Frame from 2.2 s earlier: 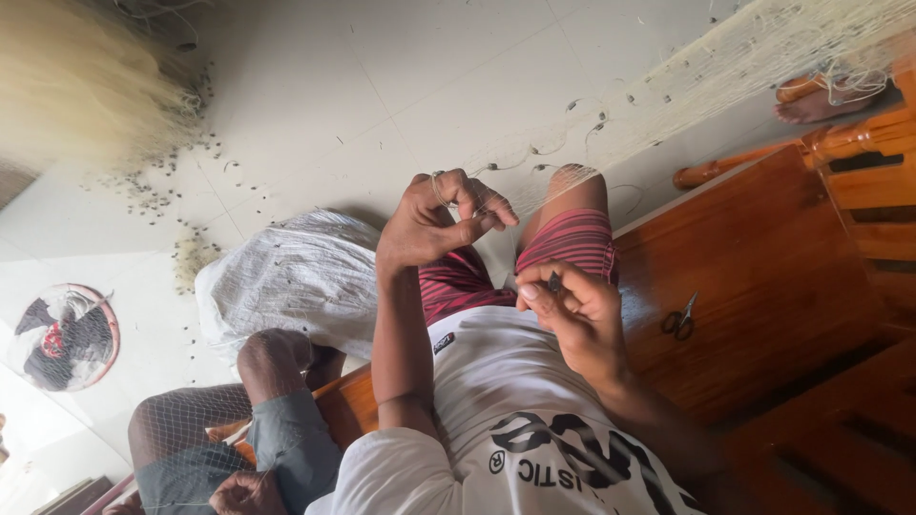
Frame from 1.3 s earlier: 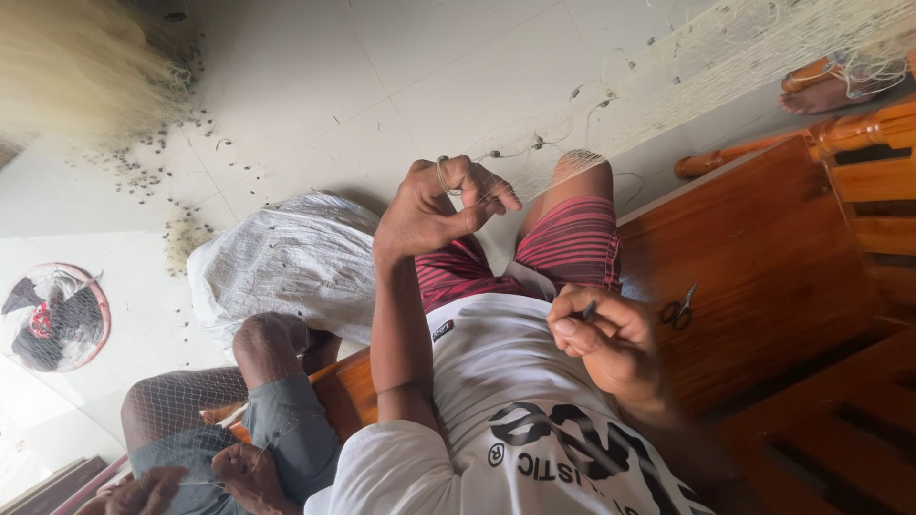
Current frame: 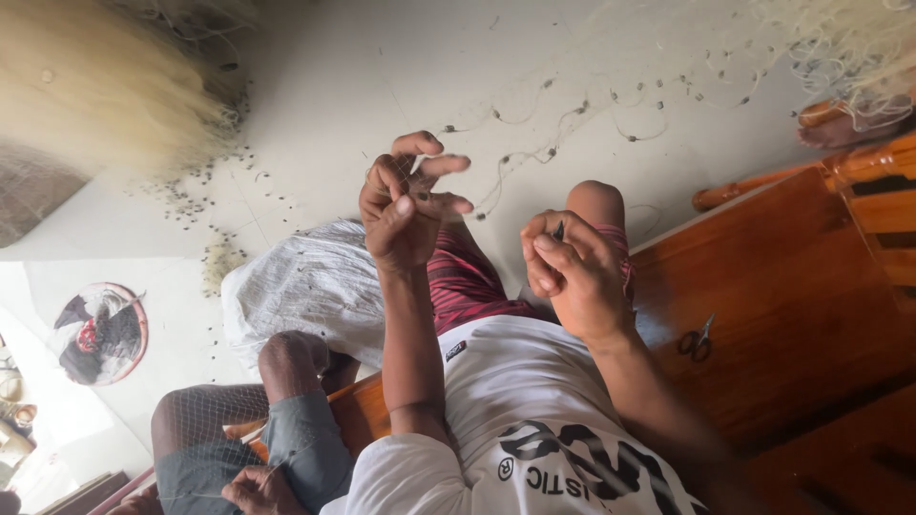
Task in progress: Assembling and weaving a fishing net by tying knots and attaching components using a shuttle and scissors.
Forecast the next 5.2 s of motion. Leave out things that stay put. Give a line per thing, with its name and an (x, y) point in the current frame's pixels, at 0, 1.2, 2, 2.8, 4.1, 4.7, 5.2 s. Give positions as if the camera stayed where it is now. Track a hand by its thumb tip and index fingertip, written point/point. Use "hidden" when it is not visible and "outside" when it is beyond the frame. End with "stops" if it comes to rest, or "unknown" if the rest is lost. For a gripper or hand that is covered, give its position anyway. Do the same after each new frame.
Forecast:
translucent fishing net with small sinkers: (587, 112) (615, 142) (629, 144) (612, 140) (580, 144) (574, 144) (569, 144)
slim dark netting shuttle: (558, 235) (565, 208) hidden hidden (526, 209) (528, 210) (507, 223)
left hand: (408, 199)/(402, 202) (483, 214)/(464, 218) (470, 211)/(456, 212) (487, 215)/(447, 216) (476, 207)/(444, 221) (469, 201)/(437, 220) (480, 207)/(446, 222)
right hand: (537, 241)/(527, 237) (567, 205)/(548, 208) (477, 299)/(448, 291) (353, 386)/(340, 386) (532, 206)/(525, 207) (529, 211)/(524, 206) (515, 221)/(504, 215)

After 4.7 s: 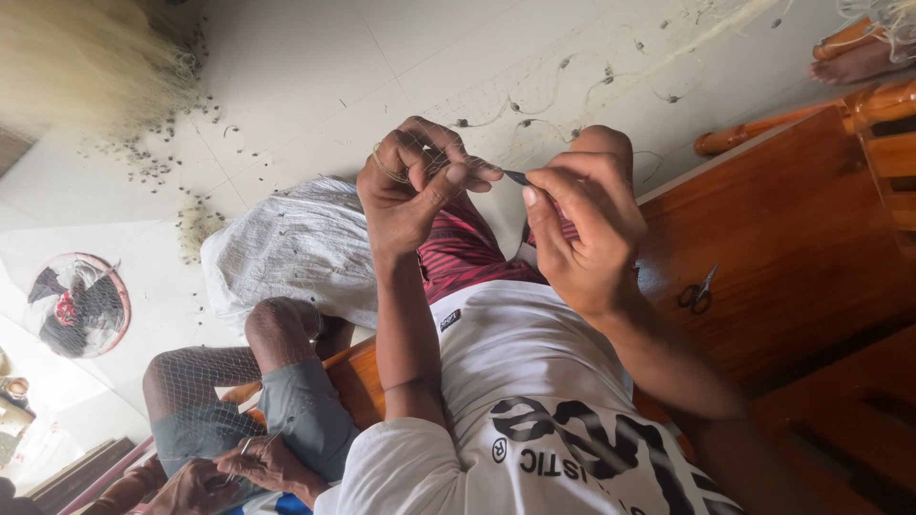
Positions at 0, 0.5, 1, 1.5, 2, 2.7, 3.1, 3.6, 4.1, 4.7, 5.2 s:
translucent fishing net with small sinkers: (580, 97) (575, 98) (576, 99) (563, 97) (559, 104) (584, 127) (578, 134) (568, 126) (573, 106) (670, 96) (654, 134)
slim dark netting shuttle: (527, 180) (503, 196) (499, 200) (518, 217) (509, 275) (478, 255) (472, 253) (635, 326) hidden hidden hidden
left hand: (458, 168)/(423, 191) (471, 175)/(433, 194) (470, 178)/(430, 200) (431, 184)/(392, 199) (430, 158)/(397, 179) (479, 216)/(427, 242) (478, 225)/(422, 251) (448, 215)/(399, 238) (407, 161)/(417, 167) (540, 96)/(529, 131) (557, 83)/(576, 93)
right hand: (529, 181)/(523, 175) (513, 193)/(499, 187) (477, 227)/(460, 209) (490, 222)/(490, 201) (477, 272)/(470, 257) (457, 273)/(442, 267) (448, 279)/(435, 276) (605, 331)/(587, 334) (560, 193)/(558, 161) (655, 154)/(625, 171) (643, 211)/(648, 235)

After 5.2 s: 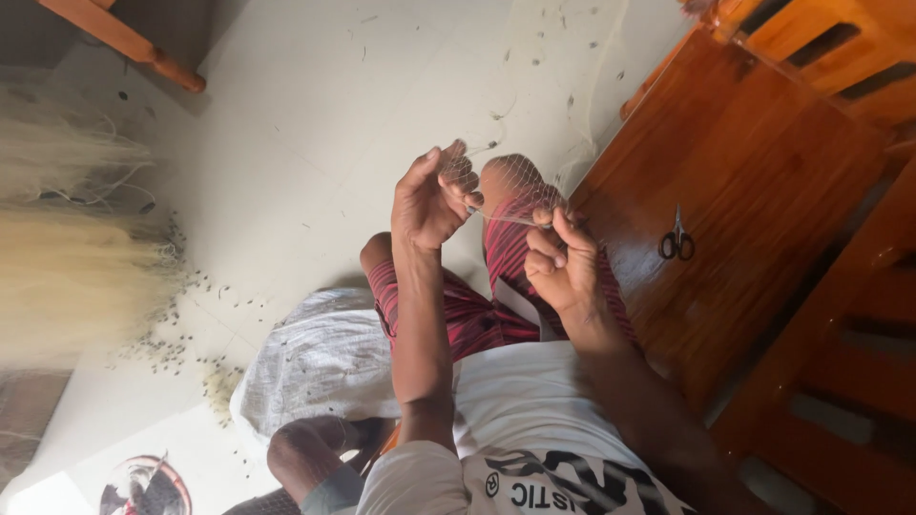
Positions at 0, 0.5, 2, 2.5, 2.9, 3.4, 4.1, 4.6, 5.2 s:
translucent fishing net with small sinkers: (527, 150) (526, 158) (560, 131) (496, 163) (447, 177) (472, 163) (471, 167) (460, 156) (497, 180)
slim dark netting shuttle: hidden hidden hidden hidden (514, 242) (531, 231) (536, 236) (509, 264) (509, 314)
left hand: (430, 153)/(450, 152) (412, 162)/(423, 167) (452, 140)/(523, 161) (441, 220)/(437, 217) (386, 254)/(381, 248) (399, 227)/(383, 210) (415, 227)/(415, 227) (436, 234)/(435, 233) (466, 270)/(463, 262)
right hand: (559, 211)/(573, 228) (552, 207)/(562, 218) (604, 186)/(611, 193) (545, 226)/(561, 235) (499, 240)/(515, 248) (508, 231)/(523, 238) (512, 228)/(527, 236) (491, 285)/(480, 275) (483, 289)/(473, 287)

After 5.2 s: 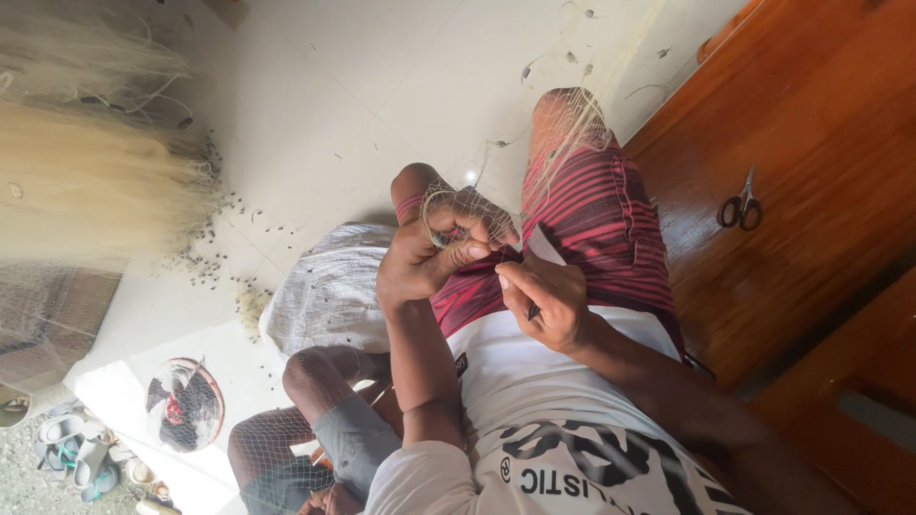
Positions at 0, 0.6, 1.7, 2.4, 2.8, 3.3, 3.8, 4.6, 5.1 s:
translucent fishing net with small sinkers: (537, 150) (531, 153) (507, 143) (497, 129) (493, 135) (494, 128) (510, 138) (449, 169) (445, 149)
slim dark netting shuttle: (532, 305) (539, 297) (676, 183) (565, 211) (505, 227) (507, 227) (474, 229) (477, 220) (479, 215)
left hand: (489, 251)/(487, 243) (491, 254)/(491, 248) (463, 240)/(465, 237) (407, 191)/(449, 224) (441, 224)/(448, 224) (444, 225)/(451, 228) (467, 225)/(469, 225) (427, 235)/(430, 231) (409, 244)/(411, 257)
right hand: (506, 274)/(495, 270) (514, 265)/(503, 269) (622, 200)/(611, 206) (579, 258)/(555, 219) (511, 228)/(493, 214) (507, 224)/(503, 217) (475, 226)/(470, 215) (455, 220)/(474, 220) (481, 187)/(480, 206)

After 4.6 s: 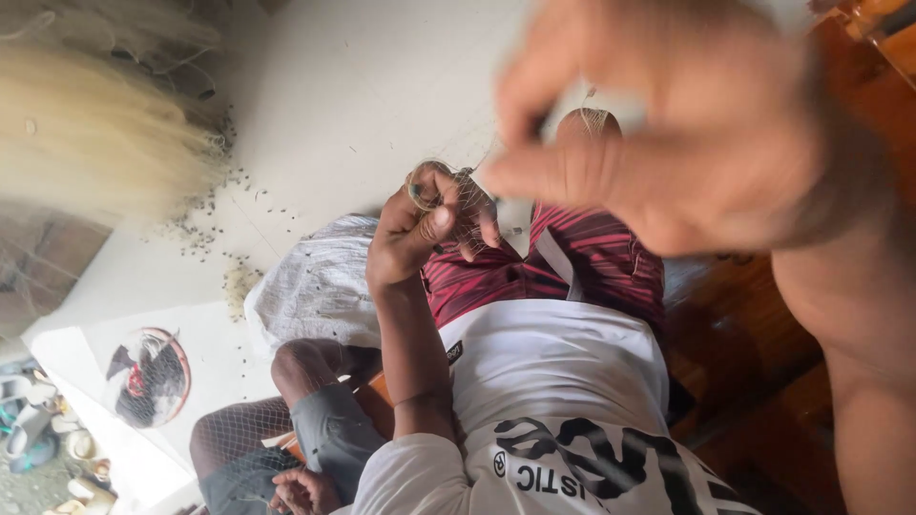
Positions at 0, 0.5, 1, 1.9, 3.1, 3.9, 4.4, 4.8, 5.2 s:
translucent fishing net with small sinkers: (479, 150) (483, 126) (492, 115) (511, 115) (511, 108) (505, 110) (515, 113) stops
slim dark netting shuttle: (504, 200) (506, 195) (532, 249) (531, 218) (588, 244) (603, 114) (634, 133) (585, 259) (482, 306)
left hand: (451, 212)/(452, 211) (435, 216)/(434, 230) (456, 195)/(459, 198) (459, 205)/(469, 214) (454, 200)/(449, 193) (456, 206)/(450, 199) (450, 214)/(445, 207) (446, 215)/(439, 209) (433, 215)/(432, 210)
right hand: (505, 175)/(523, 177) (512, 168)/(509, 185) (546, 247)/(547, 223) (535, 208)/(535, 190) (566, 270)/(549, 264) (579, 150)/(561, 150) (605, 172)/(596, 172) (558, 286)/(539, 285) (471, 302)/(454, 300)

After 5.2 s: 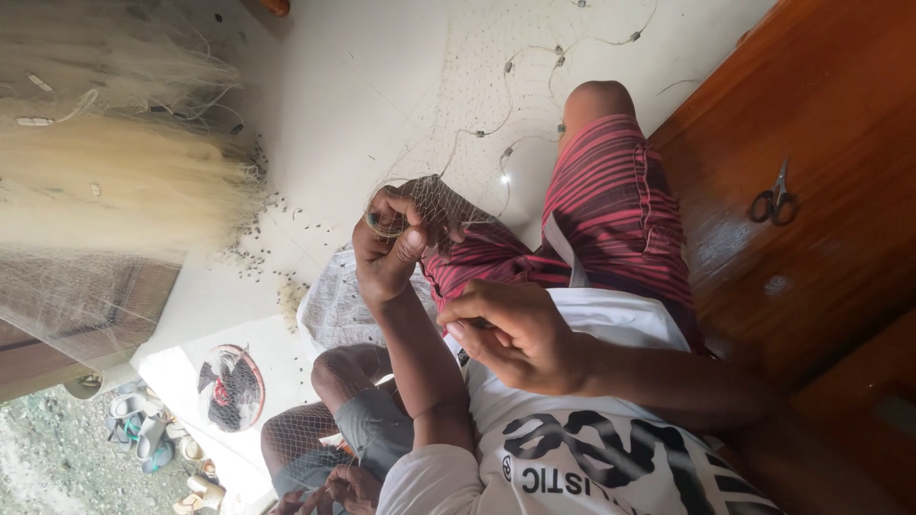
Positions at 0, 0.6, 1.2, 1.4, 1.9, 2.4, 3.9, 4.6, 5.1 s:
translucent fishing net with small sinkers: (487, 126) (500, 132) (512, 125) (498, 122) (481, 132) (468, 148) (461, 144) (449, 155) (448, 154)
slim dark netting shuttle: (465, 326) (448, 327) (469, 284) (476, 269) (495, 228) (480, 232) (476, 224) (466, 220) (465, 225)
left hand: (421, 232)/(422, 227) (455, 296)/(448, 259) (465, 250)/(444, 257) (454, 240)/(437, 249) (448, 248)/(433, 255) (439, 241)/(427, 256) (422, 239)/(412, 247) (422, 237)/(416, 246) (425, 236)/(421, 245)
right hand: (453, 324)/(437, 323) (439, 313)/(419, 303) (457, 312)/(436, 282) (533, 275)/(510, 247) (511, 219)/(487, 219) (489, 226)/(478, 230) (496, 207)/(456, 222) (475, 211)/(457, 215) (472, 213)/(449, 220)

